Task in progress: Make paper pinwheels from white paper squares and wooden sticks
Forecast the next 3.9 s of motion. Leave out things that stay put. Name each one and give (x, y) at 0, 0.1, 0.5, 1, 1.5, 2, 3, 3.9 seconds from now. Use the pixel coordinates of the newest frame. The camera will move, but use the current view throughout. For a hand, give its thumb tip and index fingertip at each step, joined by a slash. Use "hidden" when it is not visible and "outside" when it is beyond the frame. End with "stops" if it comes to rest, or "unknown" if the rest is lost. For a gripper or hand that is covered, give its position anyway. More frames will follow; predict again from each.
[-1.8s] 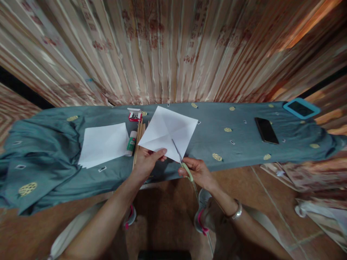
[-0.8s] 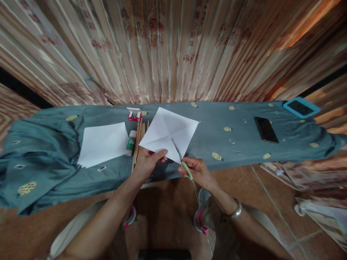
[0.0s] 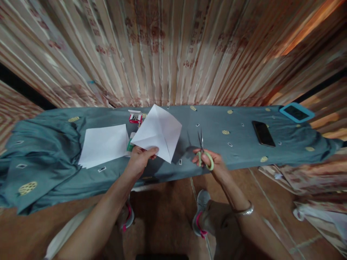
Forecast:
creased white paper square: (160, 134) (167, 137) (186, 158) (183, 150) (173, 151) (163, 143) (160, 140) (162, 140)
scissors with light green handles: (202, 149) (208, 146) (209, 150) (209, 150) (199, 152) (191, 158) (185, 180) (185, 180)
left hand: (160, 148)/(155, 149) (164, 152)/(159, 152) (178, 168)/(177, 165) (181, 175)/(175, 160) (153, 156)/(155, 155) (157, 150)/(153, 142) (152, 148)/(155, 144) (154, 148)/(154, 142)
right hand: (200, 156)/(193, 154) (205, 150)/(198, 148) (200, 158)/(200, 154) (198, 155)/(199, 153) (188, 158)/(189, 154) (185, 161)/(182, 160) (188, 193)/(175, 186) (187, 193)/(175, 186)

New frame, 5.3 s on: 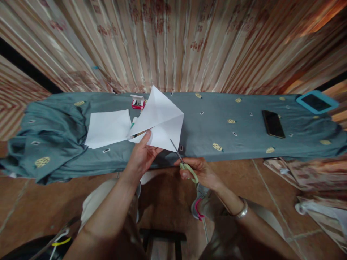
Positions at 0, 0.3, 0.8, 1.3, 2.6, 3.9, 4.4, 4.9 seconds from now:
creased white paper square: (159, 123) (163, 126) (164, 126) (168, 128) (171, 131) (159, 126) (173, 150) (177, 138)
scissors with light green handles: (182, 162) (183, 161) (183, 161) (184, 159) (185, 159) (193, 167) (208, 141) (202, 141)
left hand: (151, 131)/(153, 124) (155, 132)/(157, 127) (155, 133)/(159, 127) (158, 135)/(158, 125) (162, 138)/(165, 129) (151, 133)/(153, 127) (165, 148)/(168, 147) (155, 135)/(169, 136)
right hand: (179, 175)/(175, 166) (180, 175)/(175, 166) (180, 173)/(176, 165) (181, 172)/(176, 164) (180, 170)/(176, 165) (193, 182)/(189, 176) (200, 149)/(199, 143) (191, 145)/(194, 141)

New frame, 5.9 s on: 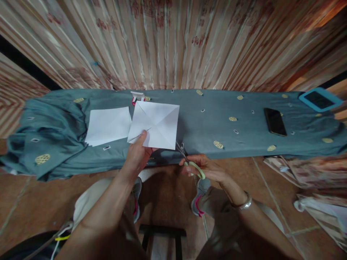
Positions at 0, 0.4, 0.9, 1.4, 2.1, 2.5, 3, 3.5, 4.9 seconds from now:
creased white paper square: (155, 125) (160, 126) (161, 126) (161, 127) (161, 126) (160, 126) (159, 126) (160, 126) (164, 129)
left hand: (147, 131)/(147, 123) (151, 132)/(153, 125) (152, 133)/(153, 125) (152, 133)/(154, 127) (153, 133)/(155, 127) (152, 132)/(154, 127) (151, 132)/(152, 125) (152, 133)/(153, 126) (156, 134)/(155, 127)

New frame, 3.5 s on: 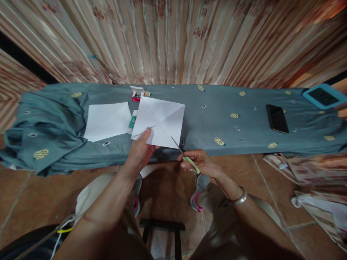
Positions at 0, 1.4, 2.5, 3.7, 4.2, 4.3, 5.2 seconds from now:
creased white paper square: (159, 122) (164, 125) (167, 127) stops
left hand: (151, 128)/(152, 121) (155, 130)/(155, 123) (158, 131)/(160, 125) (160, 133)/(163, 127) stops

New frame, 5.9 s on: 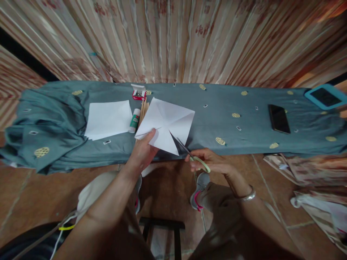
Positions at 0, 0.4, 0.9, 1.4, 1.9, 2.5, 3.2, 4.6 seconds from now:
creased white paper square: (165, 126) (170, 130) (185, 148) (179, 133) (156, 122) stops
scissors with light green handles: (192, 156) (216, 133) (207, 136) (203, 131) (193, 146) (183, 155) stops
left hand: (155, 130)/(158, 121) (159, 133)/(161, 126) (172, 138)/(176, 141) (166, 130)/(173, 128) (146, 124)/(150, 117) (146, 125)/(152, 119) (147, 127)/(154, 120) (144, 126)/(151, 119)
right hand: (189, 166)/(188, 166) (213, 135)/(204, 137) (199, 147)/(198, 143) (192, 133)/(193, 134) (188, 151)/(183, 154) (179, 162)/(175, 165) (179, 162)/(174, 165) (175, 167)/(177, 167)

